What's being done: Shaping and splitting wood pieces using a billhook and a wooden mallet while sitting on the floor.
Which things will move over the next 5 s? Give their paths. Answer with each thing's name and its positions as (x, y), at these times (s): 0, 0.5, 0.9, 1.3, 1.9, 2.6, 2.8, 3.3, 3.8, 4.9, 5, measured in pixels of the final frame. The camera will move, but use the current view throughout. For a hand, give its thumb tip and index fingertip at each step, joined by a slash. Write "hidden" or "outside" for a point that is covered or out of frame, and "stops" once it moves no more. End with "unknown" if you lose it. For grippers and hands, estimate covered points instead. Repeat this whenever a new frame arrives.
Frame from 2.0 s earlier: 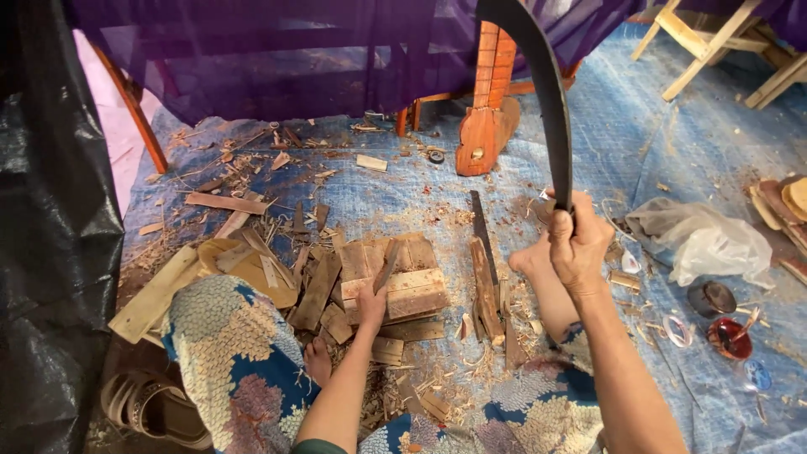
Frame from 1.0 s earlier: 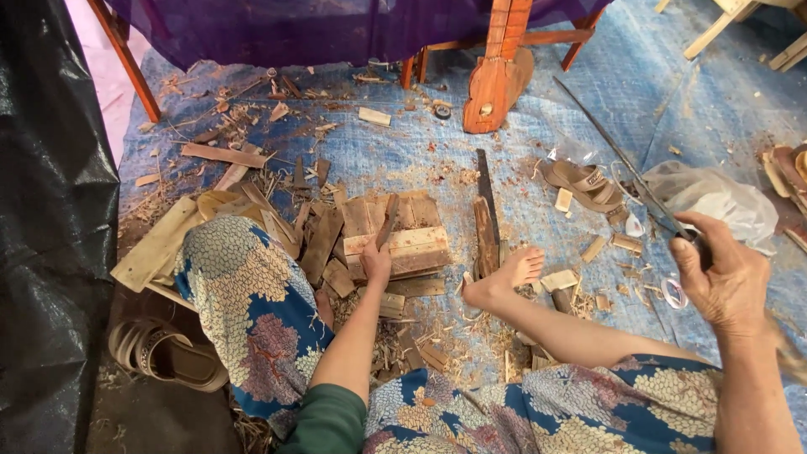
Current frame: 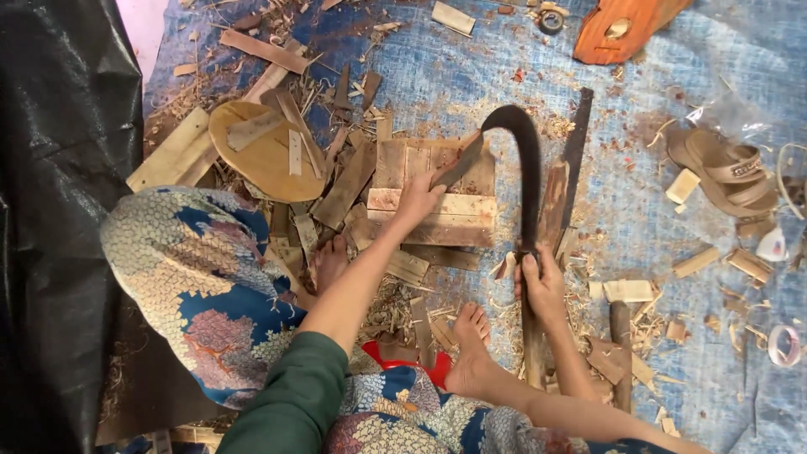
billhook with dark hooked blade: (530, 221) (498, 202) (472, 190) (510, 150) (501, 165) (474, 185) (472, 187) (477, 186) (464, 184) (471, 189) (483, 187)
curved flat brown wood piece: (458, 165) (473, 154) (448, 152) (444, 149) (448, 150) (445, 149) (443, 154) (440, 154) (438, 152) (435, 157) (438, 165)
left hand: (449, 187)/(447, 174) (458, 179)/(456, 173) (434, 179)/(431, 174) (433, 174)/(429, 173) (435, 170)/(432, 167) (432, 175)/(431, 172) (428, 180)/(429, 176) (429, 177)/(428, 173) (427, 182)/(425, 179) (425, 188)/(420, 184) (423, 189)/(418, 186)
right hand: (529, 255)/(523, 244) (507, 225)/(496, 231) (481, 200)/(475, 208) (503, 190)/(493, 197) (492, 194)/(489, 207) (478, 199)/(479, 206) (478, 204)/(477, 217) (480, 201)/(479, 218) (469, 202)/(472, 218) (472, 208)/(474, 224) (483, 202)/(482, 214)

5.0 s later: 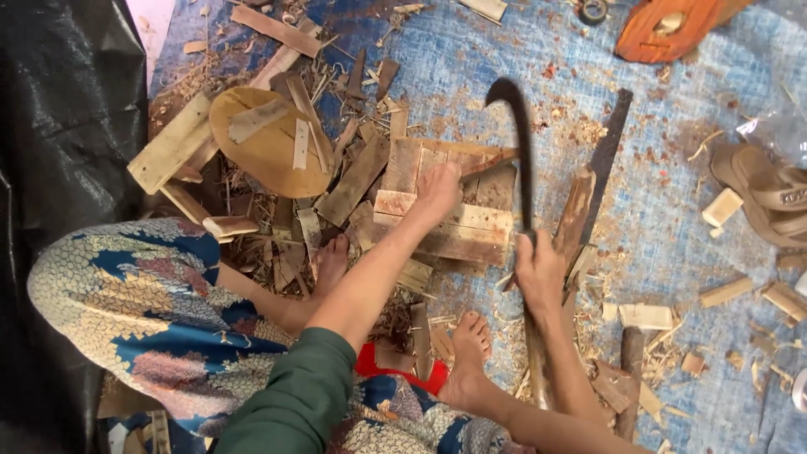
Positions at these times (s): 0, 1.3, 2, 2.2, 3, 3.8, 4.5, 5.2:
billhook with dark hooked blade: (526, 208) (587, 185) (558, 223) (540, 248) (514, 272) stops
curved flat brown wood piece: (484, 165) (491, 158) (485, 150) (483, 145) (479, 132) (447, 129) (458, 126) (458, 133)
left hand: (460, 189)/(456, 184) (462, 187)/(461, 183) (460, 178)/(453, 172) (461, 175)/(458, 166) (431, 155)/(450, 124) (399, 162)/(409, 126) (418, 147)/(426, 118) (420, 156)/(427, 124)
right hand: (519, 230)/(516, 240) (551, 233)/(541, 234) (530, 260)/(535, 261) (495, 299)/(508, 302) (494, 357)/(487, 348) (470, 321)/(454, 339) (476, 315)/(464, 330) (458, 325)/(467, 326)

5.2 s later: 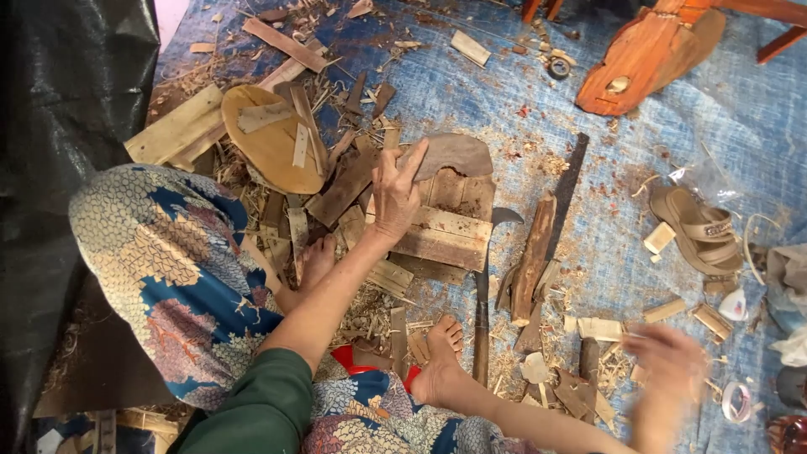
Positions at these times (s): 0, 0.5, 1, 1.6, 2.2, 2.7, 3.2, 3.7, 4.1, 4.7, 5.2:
billhook with dark hooked blade: (483, 288) (482, 286) (513, 302) (519, 240) (541, 209) (556, 203) (537, 202) (522, 212) (484, 230) (491, 233) (549, 253)
curved flat brown wood piece: (449, 154) (447, 167) (449, 174) (457, 183) (459, 181) (460, 180) (460, 183) (458, 183) (450, 183) (449, 186) (463, 203)
left hand: (414, 171)/(425, 143) (410, 184)/(426, 151) (420, 187)/(434, 163) (432, 199)/(433, 190) (436, 195)/(433, 190) (433, 198)/(433, 190) (432, 201)/(432, 192) (430, 204)/(427, 198) (426, 205)/(425, 200) (424, 199)/(423, 197) (462, 212)/(454, 180)
right hand: (434, 334)/(439, 339) (473, 333)/(492, 323) (493, 341)/(503, 332) (508, 277)/(514, 262) (514, 262)/(533, 232) (525, 251)/(550, 223) (515, 259)/(533, 229) (507, 257)/(525, 229) (486, 263)/(496, 239) (493, 263)/(502, 238) (451, 316)/(414, 354)

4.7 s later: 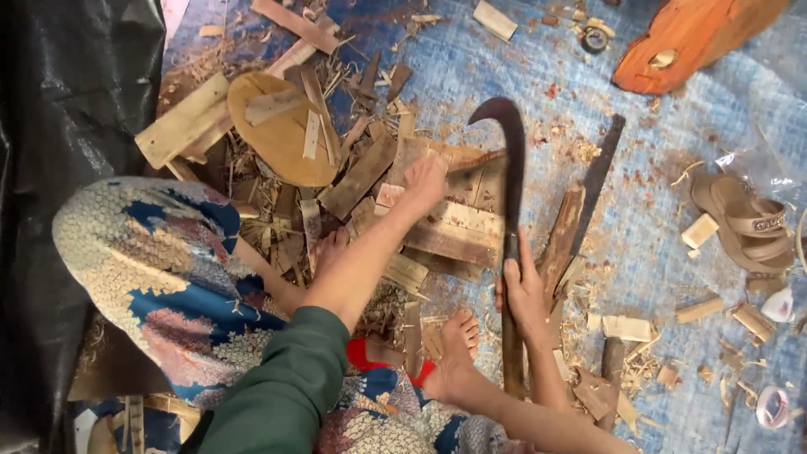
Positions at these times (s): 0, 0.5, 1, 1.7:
billhook with dark hooked blade: (512, 221) (577, 244) (565, 270) (500, 211)
curved flat brown wood piece: (470, 161) (484, 182) (475, 166) (471, 161)
left hand: (443, 176)/(442, 174) (483, 192)/(475, 156) (500, 153)/(479, 134) (448, 166)/(452, 159)
right hand: (512, 255)/(524, 226) (466, 306)/(427, 339) (485, 312)/(439, 338) (461, 303)/(412, 325)

